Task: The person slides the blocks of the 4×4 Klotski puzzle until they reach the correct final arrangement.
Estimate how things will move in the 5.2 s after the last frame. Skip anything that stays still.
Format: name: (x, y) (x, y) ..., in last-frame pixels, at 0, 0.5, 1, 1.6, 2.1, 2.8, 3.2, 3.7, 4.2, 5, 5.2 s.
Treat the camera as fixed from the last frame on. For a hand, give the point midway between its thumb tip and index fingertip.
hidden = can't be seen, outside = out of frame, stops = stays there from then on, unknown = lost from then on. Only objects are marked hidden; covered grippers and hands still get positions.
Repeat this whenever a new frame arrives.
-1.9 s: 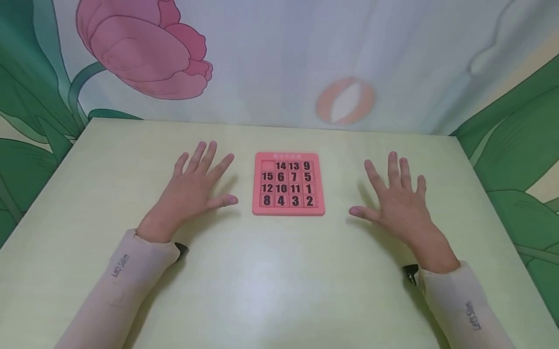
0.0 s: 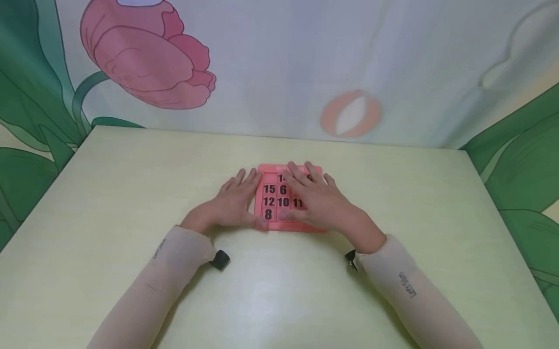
pink number 15 tile: (270, 189) (270, 189) (268, 188) (267, 185) (268, 177) (271, 171) stops
pink number 12 tile: (269, 202) (269, 202) (269, 202) (269, 202) (269, 202) (269, 202) (268, 202) (272, 191) (270, 184) stops
right hand: (282, 191) (277, 197) (277, 198) (271, 195) (275, 188) (270, 197) (275, 210) (277, 200) (275, 192) (277, 186) (277, 191)

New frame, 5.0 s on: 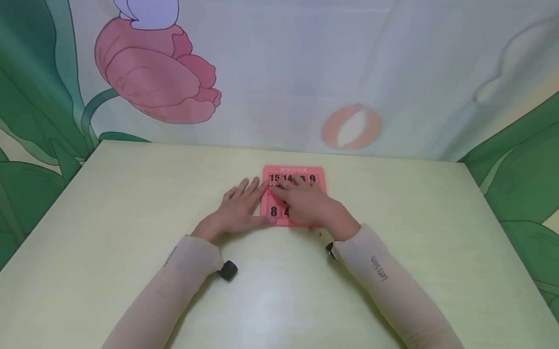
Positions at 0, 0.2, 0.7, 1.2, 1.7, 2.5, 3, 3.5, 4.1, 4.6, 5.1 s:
pink number 4 tile: (286, 212) (286, 212) hidden hidden hidden (287, 214) (283, 214) (274, 212) stops
pink number 3 tile: hidden hidden hidden hidden hidden hidden hidden hidden (301, 215) (297, 214) (287, 213)
right hand: (280, 196) (280, 201) (281, 215) (280, 214) (277, 210) (293, 216) (287, 219) (283, 218) (304, 220) (300, 223) (292, 223)

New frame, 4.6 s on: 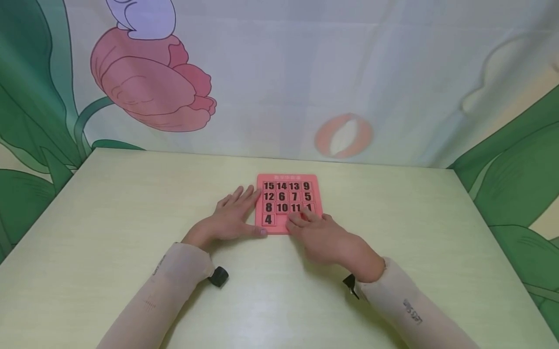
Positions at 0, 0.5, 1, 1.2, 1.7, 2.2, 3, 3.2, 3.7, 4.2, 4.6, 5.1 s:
pink number 2 tile: hidden (311, 219) (311, 219) (309, 220) (303, 219) (297, 220) stops
right hand: (294, 228) (287, 229) (291, 229) (290, 229) (282, 232) (284, 228) (290, 229) (289, 231) (291, 230) (290, 209) unknown

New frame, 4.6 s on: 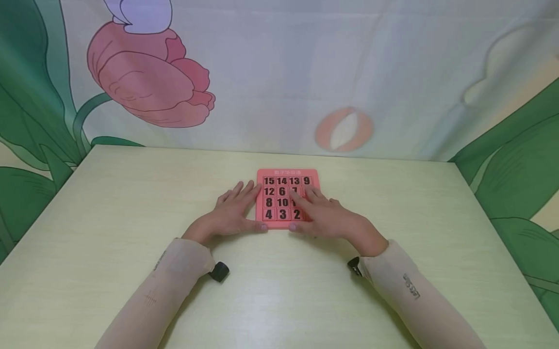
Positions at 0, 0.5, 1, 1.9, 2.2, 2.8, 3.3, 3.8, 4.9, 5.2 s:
pink number 9 tile: (307, 180) (307, 180) (307, 180) (309, 190) (309, 191) hidden hidden hidden hidden hidden
pink number 13 tile: (294, 180) (294, 180) (294, 180) (294, 180) (294, 180) (294, 180) (295, 180) (302, 180) (307, 180) (307, 180)

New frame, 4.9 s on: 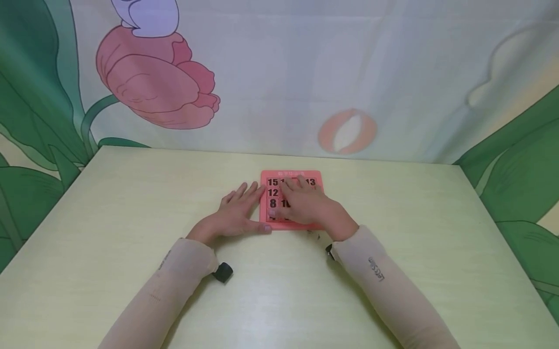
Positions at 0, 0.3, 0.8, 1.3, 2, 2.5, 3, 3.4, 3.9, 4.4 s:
pink number 15 tile: (273, 182) (273, 182) (273, 182) (273, 182) (286, 182) stops
pink number 12 tile: (273, 193) (273, 193) (273, 193) (273, 193) (273, 193) (272, 191) (273, 181) stops
right hand: (276, 195) (279, 196) (282, 194) (268, 192) (279, 193) (272, 202) (273, 195) (277, 203) (276, 213) (270, 207)

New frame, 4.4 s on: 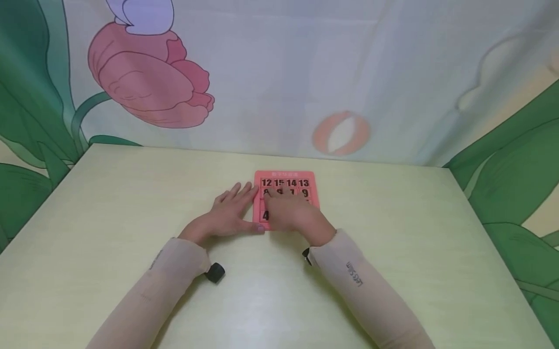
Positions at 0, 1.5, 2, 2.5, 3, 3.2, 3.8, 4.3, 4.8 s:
pink number 4 tile: (266, 215) (265, 203) stops
pink number 2 tile: hidden hidden hidden (293, 214) (293, 214) (292, 215) (281, 214) stops
pink number 1 tile: hidden hidden hidden (307, 214) (307, 214) (307, 214) (307, 214) (305, 213) (293, 213)
right hand: (264, 207) (268, 215) (271, 219) (269, 222) (270, 221) (268, 224) (265, 223) (275, 219) (262, 223)

